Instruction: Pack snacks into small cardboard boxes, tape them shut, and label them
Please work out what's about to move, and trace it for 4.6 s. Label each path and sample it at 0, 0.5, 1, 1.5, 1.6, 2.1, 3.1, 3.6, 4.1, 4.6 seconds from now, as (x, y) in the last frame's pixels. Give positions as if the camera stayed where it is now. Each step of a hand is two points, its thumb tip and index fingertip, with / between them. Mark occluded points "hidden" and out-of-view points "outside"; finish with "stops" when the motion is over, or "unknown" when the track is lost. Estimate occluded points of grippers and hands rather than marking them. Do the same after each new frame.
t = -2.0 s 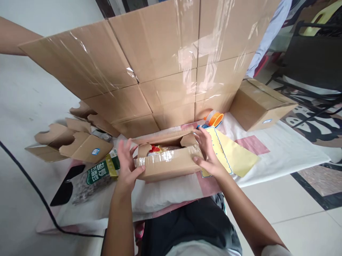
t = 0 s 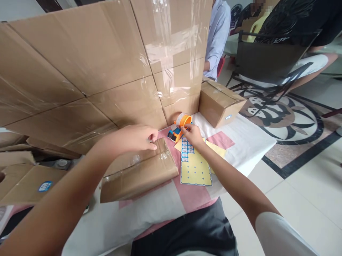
small brown cardboard box: (139, 173) (139, 173) (139, 173) (139, 173) (139, 173) (139, 173) (139, 173) (139, 170) (140, 167) (131, 170)
orange and blue tape dispenser: (181, 125) (189, 121) (195, 119) (201, 116) (202, 117) (222, 133) (178, 121) stops
strip of clear tape: hidden hidden hidden hidden hidden hidden (135, 171) (121, 171) (137, 165) (116, 168)
left hand: (155, 145)/(151, 142) (185, 129)/(182, 131) (185, 128)/(184, 125) (187, 135)/(183, 127) (188, 136)/(181, 130) (177, 141)/(174, 141) (125, 182)/(120, 175) (125, 173)/(129, 160) (125, 174)/(132, 163) (123, 174)/(131, 164)
right hand: (181, 127)/(182, 132) (190, 122)/(193, 130) (196, 120)/(199, 126) (213, 110)/(213, 119) (214, 112)/(214, 121) (235, 122)/(216, 132) (126, 171)/(131, 177) (113, 165)/(126, 173) (134, 159)/(140, 158) (115, 159)/(130, 160)

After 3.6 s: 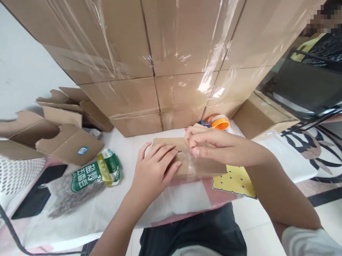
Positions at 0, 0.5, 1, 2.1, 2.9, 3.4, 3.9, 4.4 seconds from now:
yellow sheet of blue labels: (232, 179) (232, 179) (232, 179) (232, 179) (227, 163) (260, 189) stops
strip of clear tape: (191, 158) (185, 155) (182, 153) (185, 154) stops
left hand: (177, 160)/(180, 148) (174, 161)/(179, 152) (173, 160)/(177, 152) (179, 170)/(185, 160) (237, 208)/(236, 187) (246, 194)/(246, 174) (244, 194)/(248, 184) (244, 192)/(248, 191)
right hand: (190, 150)/(199, 161) (184, 149)/(191, 150) (191, 145)/(199, 149) (186, 135)/(194, 114) (224, 159)/(226, 153) (256, 190)/(243, 177) (254, 197)/(242, 191) (253, 196)/(245, 195)

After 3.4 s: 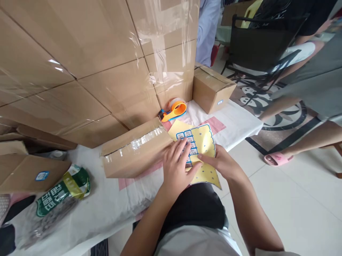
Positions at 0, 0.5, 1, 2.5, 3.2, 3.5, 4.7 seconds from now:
yellow sheet of blue labels: (199, 153) (199, 155) (201, 154) (188, 135) stops
small blue and white label: hidden hidden hidden (181, 160) (175, 136) (169, 137) (170, 143)
left hand: (197, 160)/(192, 144) (194, 162)/(196, 152) (193, 160)/(196, 158) (180, 168)/(173, 158) (148, 157)/(142, 147) (138, 155)/(131, 141) (128, 158)/(124, 147)
right hand: (196, 155)/(193, 148) (195, 161)/(192, 160) (195, 160)/(195, 162) (183, 158)/(181, 163) (176, 134)/(177, 140) (171, 136)/(171, 141) (170, 150)/(164, 138)

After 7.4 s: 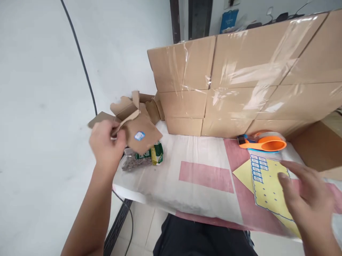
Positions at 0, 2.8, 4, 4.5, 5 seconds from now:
small brown cardboard box: (131, 124) hidden (189, 163) (191, 155) (194, 158)
green snack bag: (142, 156) (196, 163) hidden hidden hidden
orange and blue tape dispenser: (265, 142) (265, 142) (265, 142) (261, 142) (274, 152)
left hand: (123, 132)/(123, 130) (191, 159)/(200, 152) (182, 166)/(187, 155) (197, 168)/(198, 152) (223, 152)/(218, 149)

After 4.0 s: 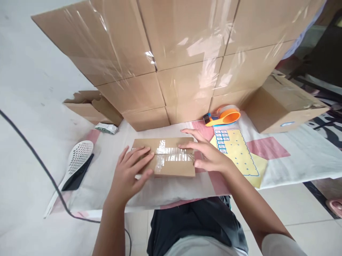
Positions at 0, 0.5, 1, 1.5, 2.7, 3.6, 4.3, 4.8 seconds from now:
small brown cardboard box: (163, 156) (166, 148) (171, 153) (162, 153) stops
orange and blue tape dispenser: (224, 117) (223, 117) (230, 128) (275, 131) (242, 154) (241, 156) (239, 157) (262, 140)
strip of clear tape: hidden hidden hidden hidden hidden hidden (228, 178) (221, 172)
left hand: (149, 167)/(152, 153) (166, 164)/(161, 147) (182, 143)/(179, 139) (250, 140)/(240, 145) (232, 169)/(219, 167) (231, 176)/(217, 176) (231, 182)/(215, 182) (220, 176)/(211, 178)
right hand: (189, 164)/(177, 149) (221, 114)/(223, 117) (228, 126)/(227, 134) (261, 136)/(259, 144) (252, 138)/(252, 153) (249, 143)/(250, 157) (246, 145)/(248, 158) (279, 128)/(265, 141)

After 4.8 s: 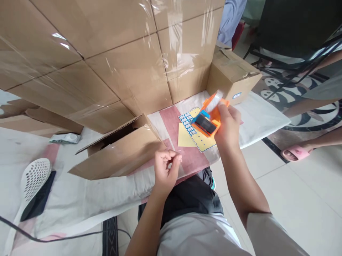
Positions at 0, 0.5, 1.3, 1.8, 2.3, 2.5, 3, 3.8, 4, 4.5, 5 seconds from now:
small brown cardboard box: (119, 149) (119, 149) (119, 149) (123, 151) (127, 148) (128, 149) (125, 145) (122, 149) stops
orange and blue tape dispenser: (210, 116) (185, 101) stops
yellow sheet of blue labels: (199, 132) (199, 132) (199, 132) (199, 132) (199, 132) (199, 132) (199, 132) (206, 133) (206, 136) (197, 139) (194, 139)
strip of clear tape: (180, 154) (166, 159) (141, 172) (111, 150) (120, 149) (122, 148) (119, 146) stops
left hand: (178, 158)/(171, 162) (164, 161)/(154, 168) (140, 176)/(131, 184) (106, 158)/(94, 138) (115, 155)/(117, 141) (114, 155)/(116, 141) (121, 156)/(120, 141) (195, 137)/(187, 115) (202, 140)/(194, 114) (193, 139)/(195, 131) (190, 139)/(195, 140)
right hand: (220, 101)/(213, 116) (182, 111)/(182, 116) (139, 174)/(144, 180) (120, 143)/(122, 150) (119, 139)/(121, 142) (120, 140)/(124, 142) (158, 114)/(159, 100) (208, 131)/(208, 128) (205, 138)/(202, 131) (194, 137)/(192, 136) (194, 141)/(193, 138)

